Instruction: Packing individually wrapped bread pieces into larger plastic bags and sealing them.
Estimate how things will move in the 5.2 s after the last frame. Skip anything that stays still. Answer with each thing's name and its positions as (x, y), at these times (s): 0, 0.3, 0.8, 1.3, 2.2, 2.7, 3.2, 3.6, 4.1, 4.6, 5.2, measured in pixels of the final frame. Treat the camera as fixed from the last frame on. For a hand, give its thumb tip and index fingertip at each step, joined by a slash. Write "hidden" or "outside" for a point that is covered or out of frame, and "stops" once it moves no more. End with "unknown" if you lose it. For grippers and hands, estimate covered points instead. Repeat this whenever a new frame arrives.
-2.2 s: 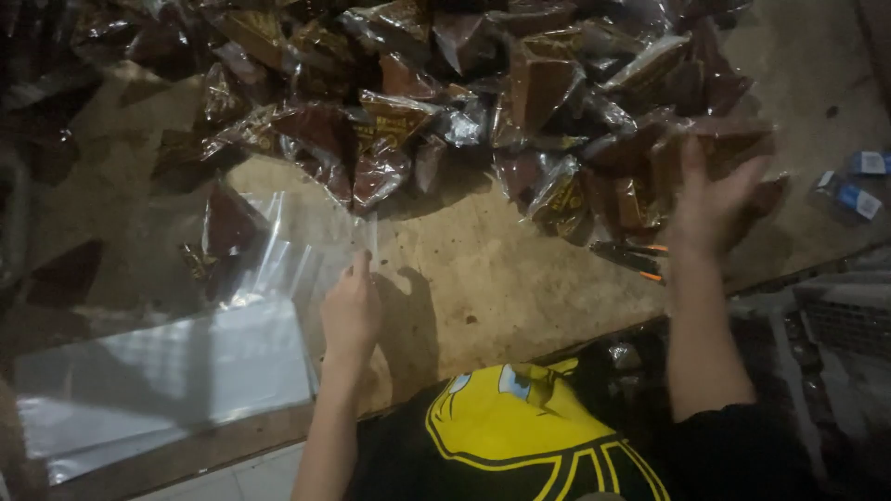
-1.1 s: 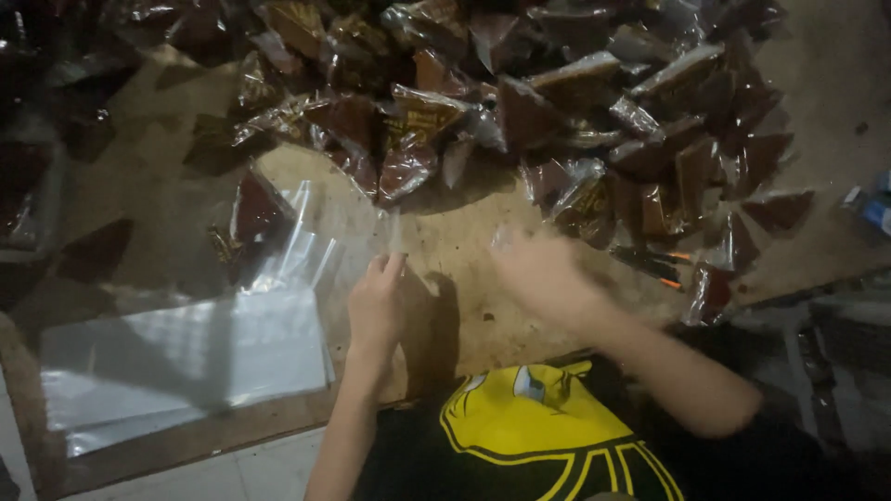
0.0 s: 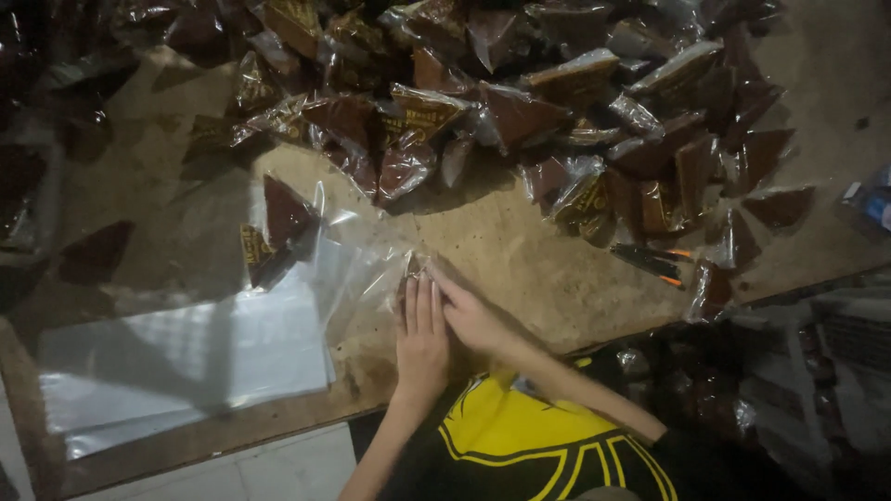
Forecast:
clear plastic bag: (365, 271) (366, 276) (365, 266) (355, 253) (380, 253) (363, 244) (370, 253) (370, 253) (382, 252) (408, 250) (370, 261)
wrapped bread triangle: (420, 285) (406, 293) (391, 269) (376, 264) (406, 263) (397, 264) (386, 265) (376, 266) (385, 255) (392, 245) hidden
wrapped bread triangle: (582, 202) (580, 193) (555, 175) (475, 283) (450, 270) hidden hidden hidden hidden hidden hidden
wrapped bread triangle: hidden hidden hidden (590, 205) (590, 205) (597, 207) (534, 248) (487, 250) (460, 284) (457, 293) hidden
wrapped bread triangle: (404, 170) (404, 170) (404, 170) (404, 170) (404, 170) (404, 170) (400, 186) (456, 251) hidden hidden hidden
left hand: (435, 317)/(440, 283) (462, 308)/(457, 285) (407, 297)/(405, 250) (408, 275)/(400, 245) (457, 297)/(468, 257) (437, 263)/(404, 194) (450, 205)/(402, 167) (466, 258)/(461, 222) (426, 273)/(422, 240) (433, 297)/(449, 277) (330, 254)/(330, 273)
right hand: (453, 315)/(435, 266) (570, 198)/(602, 173) (535, 179)/(565, 154) (485, 319)/(450, 295) (452, 294)/(442, 277) (572, 220)/(611, 215) (542, 252)/(548, 218) (478, 282)/(477, 247) (466, 304)/(435, 275) (465, 271)/(449, 270) (427, 172)/(455, 163)

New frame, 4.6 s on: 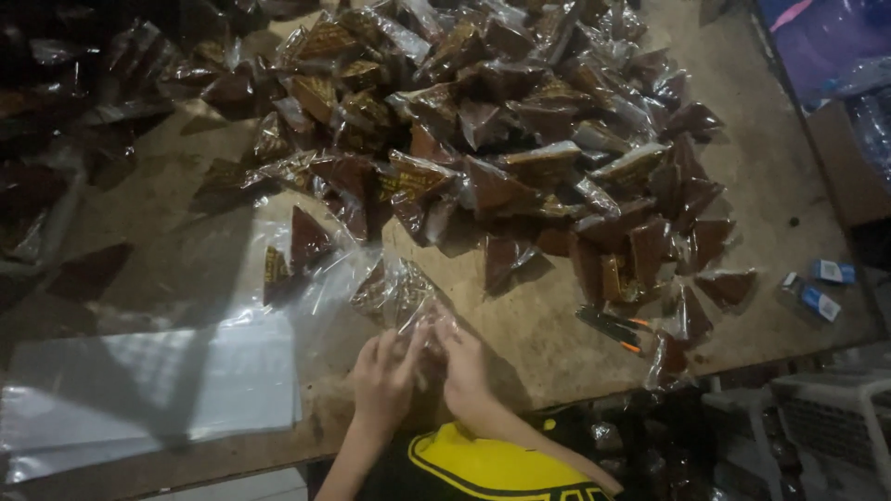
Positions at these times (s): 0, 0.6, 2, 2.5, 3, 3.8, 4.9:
clear plastic bag: (387, 295) (350, 301) (359, 291) (379, 304) (389, 301) (419, 301) (383, 270)
wrapped bread triangle: (373, 289) hidden (341, 294) (350, 297) (352, 285) hidden hidden
wrapped bread triangle: (425, 216) (417, 214) (489, 345) (469, 366) (451, 354) hidden hidden
wrapped bread triangle: (540, 163) (540, 163) (540, 163) (540, 163) (540, 163) (540, 163) (564, 135)
left hand: (406, 343)/(422, 325) (315, 291)/(312, 309) (406, 345)/(413, 307) (448, 342)/(452, 315) (465, 349)/(474, 317) (426, 292)/(423, 282) (502, 333)/(510, 331)
right hand: (438, 320)/(423, 318) (411, 228)/(437, 222) (500, 372)/(495, 324) (469, 380)/(465, 342) (448, 351)/(446, 340) (460, 340)/(457, 324) (523, 174)/(551, 150)

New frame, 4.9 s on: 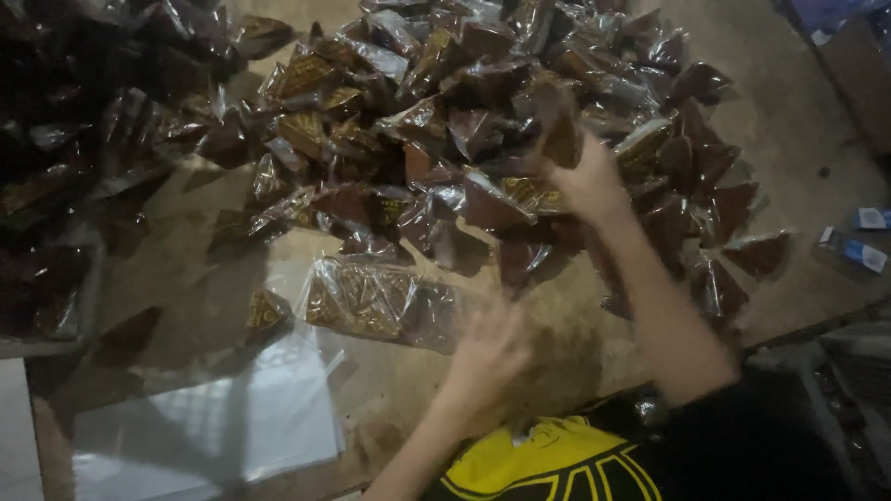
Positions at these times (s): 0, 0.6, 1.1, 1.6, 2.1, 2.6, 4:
clear plastic bag: (393, 305) (384, 306) (386, 302) (388, 311) (388, 316) (401, 327) (372, 332)
wrapped bread triangle: (560, 128) (542, 331) (487, 350) (478, 355) (460, 348) (457, 359) hidden
left hand: (524, 346)/(532, 344) (463, 347)/(464, 343) (463, 355)/(474, 333) (475, 376)/(480, 352) (480, 404)/(490, 388) (501, 408)/(495, 403) (464, 375)/(467, 393)
right hand: (522, 178)/(548, 146) (545, 328)/(527, 311) (485, 327)/(473, 320) (490, 345)/(476, 346) (486, 382)/(478, 360) (483, 370)/(471, 367) (441, 362)/(440, 361)

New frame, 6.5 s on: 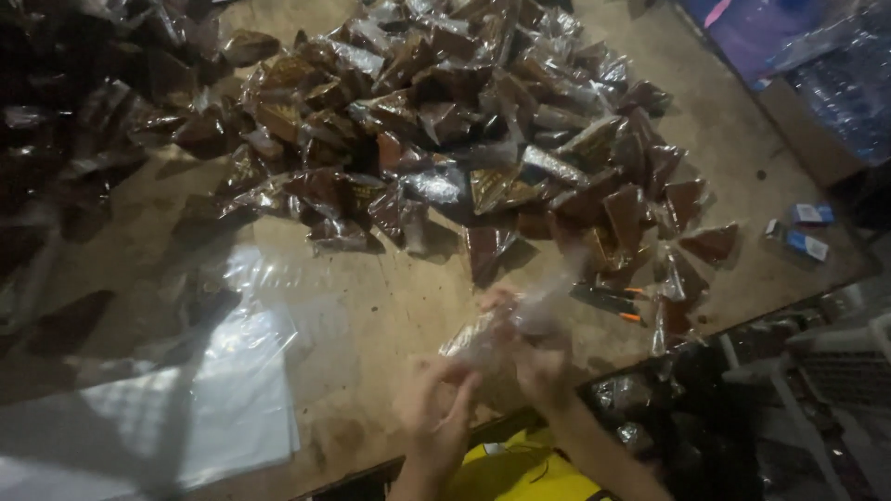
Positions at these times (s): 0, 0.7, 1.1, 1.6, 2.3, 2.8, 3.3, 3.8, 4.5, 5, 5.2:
clear plastic bag: (494, 334) (424, 362) (438, 408) (418, 395) (428, 347) (475, 347) (485, 355) (467, 370) (503, 338) (716, 447) (703, 435)
black and orange stapler: (608, 302) (608, 302) (608, 302) (608, 302) (593, 294) (570, 328) (554, 338) (530, 352) (527, 303) (525, 281) (525, 281)
left hand: (475, 374)/(466, 369) (440, 372)/(432, 362) (411, 431)/(425, 427) (391, 421)/(392, 430) (432, 337)/(423, 349) (476, 340)/(489, 334) (515, 359)/(500, 352) (528, 408)/(505, 376) (510, 391)/(466, 308) (419, 334)/(391, 327) (380, 328)/(364, 300)
right hand: (513, 332)/(497, 321) (431, 410)/(409, 346) (439, 429)/(434, 411) (406, 448)/(420, 387) (575, 317)/(602, 289) (588, 313)/(572, 319) (526, 336)/(541, 327) (560, 336)/(528, 361) (528, 297)/(523, 276) (713, 430)/(694, 393) (682, 383)/(680, 363)

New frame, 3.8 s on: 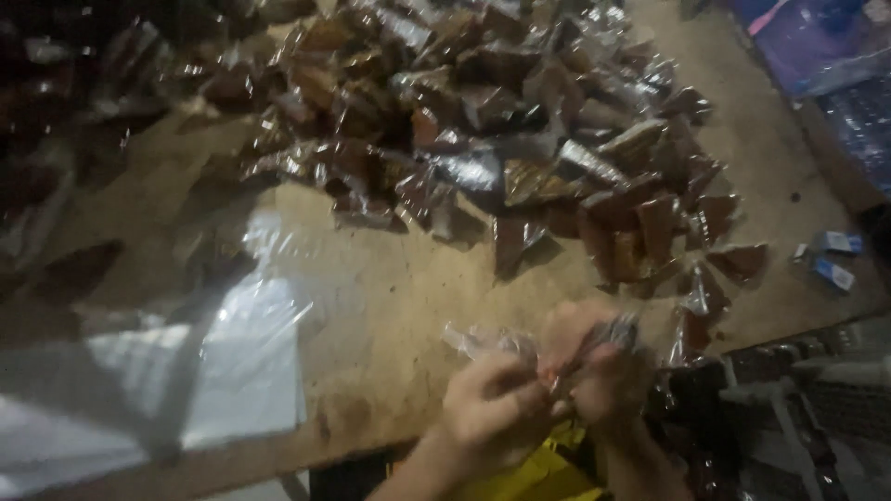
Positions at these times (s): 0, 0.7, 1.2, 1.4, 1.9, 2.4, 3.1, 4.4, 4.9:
clear plastic bag: (501, 362) (525, 332) (727, 462) (716, 448) hidden hidden hidden hidden hidden
clear plastic bag: (306, 271) (306, 271) (306, 271) (306, 271) (322, 281) (300, 317) (332, 316) (365, 318) (379, 296)
black and orange stapler: (588, 352) (585, 287) (584, 267) stops
wrapped bread triangle: (515, 239) (515, 239) (515, 239) (515, 239) (515, 239) (515, 239) (504, 250) (455, 361) (431, 312)
left hand: (562, 406)/(542, 372) (534, 386)/(495, 297) (439, 318)/(410, 308) (397, 308)/(383, 278) (375, 303)/(375, 300) (379, 314)/(375, 322) (399, 331)/(397, 298) (430, 353)/(425, 323) (427, 337)/(433, 303)
right hand: (615, 338)/(573, 359) (551, 292)/(547, 270) (725, 444)/(709, 405) (700, 395)/(698, 375) (550, 272)/(543, 251) (502, 180)/(518, 179) (505, 237)/(515, 234) (473, 352)/(438, 331) (445, 303)/(431, 289)

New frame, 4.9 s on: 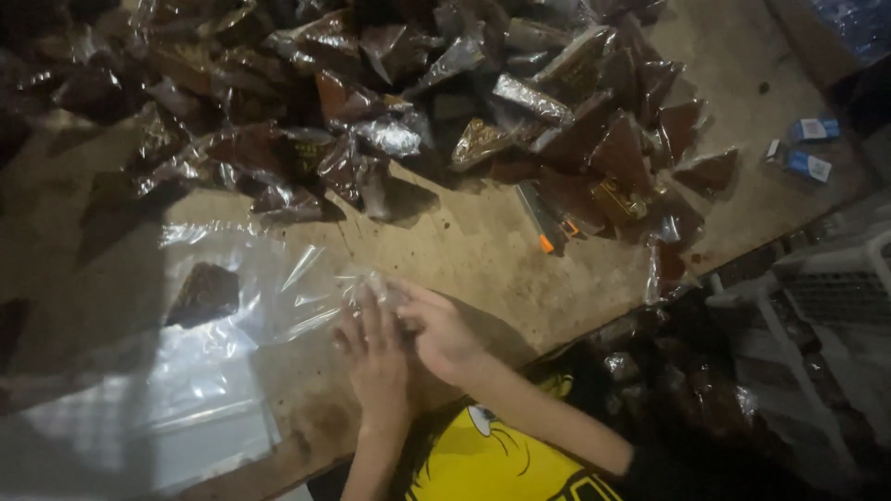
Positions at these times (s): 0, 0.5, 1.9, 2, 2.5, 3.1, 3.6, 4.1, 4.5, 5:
clear plastic bag: (327, 299) (304, 287) (336, 305) (337, 304) (331, 283) (352, 297) (357, 303) (338, 291) (351, 277) (345, 278)
wrapped bread triangle: (480, 142) (476, 140) (411, 308) (392, 303) (385, 297) hidden hidden hidden hidden hidden
wrapped bread triangle: (341, 164) (341, 164) (341, 164) (341, 164) (341, 164) (319, 122) (459, 242) (426, 320) (422, 301) (403, 289)
wrapped bread triangle: (287, 202) (287, 202) (287, 202) (287, 202) (287, 202) (245, 159) hidden hidden hidden hidden
left hand: (390, 329)/(385, 297) (383, 262)/(363, 237) (416, 324)/(418, 287) (411, 323)/(413, 282) (380, 282)/(357, 248) (298, 197)/(253, 175) (421, 314)/(373, 271) (400, 323)/(401, 278) (425, 343)/(421, 309) (427, 316)/(399, 289)
right hand: (392, 300)/(377, 284) (472, 134)/(481, 105) (414, 312)/(430, 313) (414, 303)/(426, 308) (427, 310)/(426, 325) (315, 154)/(332, 122) (475, 273)/(456, 235) (436, 343)/(415, 310) (434, 307)/(422, 296) (530, 272)/(517, 265)

